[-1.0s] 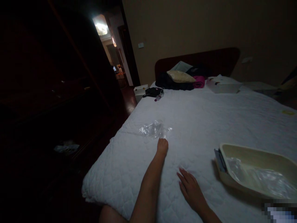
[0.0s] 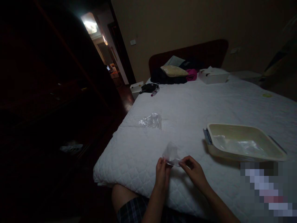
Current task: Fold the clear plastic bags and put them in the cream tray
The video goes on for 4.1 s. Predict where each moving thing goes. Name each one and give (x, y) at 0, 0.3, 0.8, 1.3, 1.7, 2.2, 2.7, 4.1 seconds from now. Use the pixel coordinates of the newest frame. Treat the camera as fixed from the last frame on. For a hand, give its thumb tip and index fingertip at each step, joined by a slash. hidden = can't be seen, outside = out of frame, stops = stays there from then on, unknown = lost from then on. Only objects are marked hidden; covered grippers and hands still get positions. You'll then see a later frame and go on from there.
clear plastic bag: (171, 155) (171, 167) (180, 175) (177, 168) (181, 175) (189, 180) (186, 179) (177, 155)
left hand: (166, 158)/(167, 160) (168, 157)/(168, 158) (171, 162)/(168, 161) (163, 155)/(163, 158) unknown
right hand: (180, 162)/(182, 164) (184, 162)/(181, 159) (184, 160)/(184, 163) (193, 166)/(189, 155) (191, 163)/(187, 163) (190, 156)/(192, 159) (193, 158)/(195, 164) (185, 163)/(182, 152)

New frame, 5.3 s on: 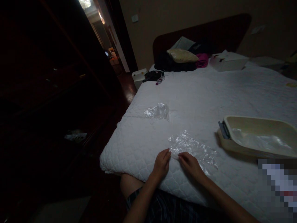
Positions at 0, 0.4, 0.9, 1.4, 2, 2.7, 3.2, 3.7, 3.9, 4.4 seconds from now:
clear plastic bag: (191, 149) (190, 147) (189, 147) (190, 148) (187, 145) (185, 145) (183, 145) (184, 147) stops
left hand: (168, 160)/(172, 153) (178, 164)/(180, 156) (179, 165)/(180, 156) (182, 167)/(183, 158) (182, 168)/(183, 160) (181, 168)/(183, 160) (181, 168)/(184, 163) (183, 169)/(183, 164) (189, 170)/(189, 161) (190, 171)/(192, 167)
right hand: (181, 157)/(178, 157) (184, 152)/(183, 147) (194, 159)/(188, 155) (194, 167)/(187, 163) (186, 152)/(188, 152) (186, 154)/(188, 151) (184, 148)/(186, 147) (195, 150)/(193, 146) (206, 163)/(199, 157) (198, 158)/(196, 154)

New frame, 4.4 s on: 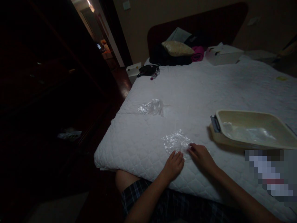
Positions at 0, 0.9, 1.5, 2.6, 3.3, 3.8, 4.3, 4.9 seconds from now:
clear plastic bag: (178, 142) (178, 143) (181, 146) (180, 145) (178, 144) (180, 146) (180, 148) (181, 150)
left hand: (183, 164)/(184, 161) (183, 168)/(186, 160) (187, 169)/(189, 163) (188, 171)/(190, 160) (182, 169)/(186, 163) (161, 141)/(162, 140) unknown
right hand: (190, 152)/(188, 148) (188, 146)/(188, 144) (205, 166)/(197, 163) (205, 154)/(202, 153) (192, 152)/(192, 153) (195, 141)/(194, 140) (188, 141)/(188, 139) (192, 138)/(191, 138)

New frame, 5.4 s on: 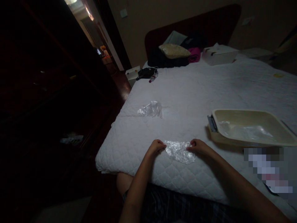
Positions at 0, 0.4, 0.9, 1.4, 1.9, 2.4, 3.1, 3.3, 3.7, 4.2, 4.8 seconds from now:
clear plastic bag: (180, 151) (180, 153) (183, 158) (182, 160) (185, 158) (185, 166) (185, 153) (184, 152) (187, 155) (217, 159) (258, 129)
left hand: (167, 145)/(164, 146) (167, 148)/(166, 145) (168, 156)/(169, 158) (169, 160)/(170, 160) (177, 179)/(178, 168) (179, 169)/(181, 166) (179, 158)/(178, 151) (180, 156)/(178, 148) (183, 164)/(186, 154) (207, 158)/(201, 154) (190, 152)/(189, 155)
right hand: (187, 148)/(191, 145) (190, 150)/(192, 148) (197, 156)/(193, 153) (183, 179)/(179, 160) (192, 169)/(185, 159) (193, 174)/(184, 169) (188, 158)/(190, 152) (189, 163)/(185, 158) (192, 164)/(187, 161) (214, 151)/(212, 151) (258, 122)/(261, 120)

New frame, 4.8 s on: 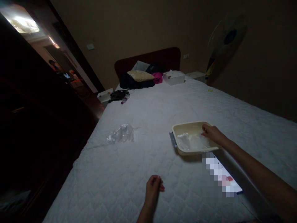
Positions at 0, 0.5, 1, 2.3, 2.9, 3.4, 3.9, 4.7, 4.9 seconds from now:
clear plastic bag: hidden hidden (112, 138) (143, 179) (148, 182) (151, 194) (149, 196) (142, 196) (145, 196)
left hand: (160, 177)/(161, 180) (156, 175)/(156, 178) (114, 148)/(114, 144) (137, 188)/(136, 179) (139, 194)/(136, 190) (144, 195)/(145, 195) (146, 193)/(142, 191) (134, 193)/(134, 184) (131, 195)/(135, 187)
right hand: (202, 131)/(204, 129) (191, 133)/(190, 132) (145, 170)/(141, 166) (147, 184)/(150, 176) (153, 177)/(158, 173) (152, 193)/(150, 175) (153, 184)/(153, 181) (152, 182)/(151, 181) (155, 179)/(152, 171)

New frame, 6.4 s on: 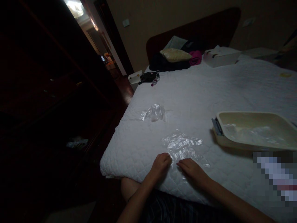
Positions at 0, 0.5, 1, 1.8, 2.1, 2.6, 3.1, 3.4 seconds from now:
left hand: (170, 162)/(172, 159) (171, 167)/(173, 164) (171, 166)/(173, 163) (174, 168)/(177, 163) (175, 168)/(178, 162) (175, 168)/(178, 164) (175, 168)/(178, 163) (176, 167)/(178, 159)
right hand: (183, 167)/(178, 163) (176, 172)/(174, 168) (177, 165)/(174, 160) (185, 164)/(181, 161) (188, 170)/(182, 167) (182, 158)/(180, 151) (190, 158)/(187, 155) (196, 165)/(191, 163)

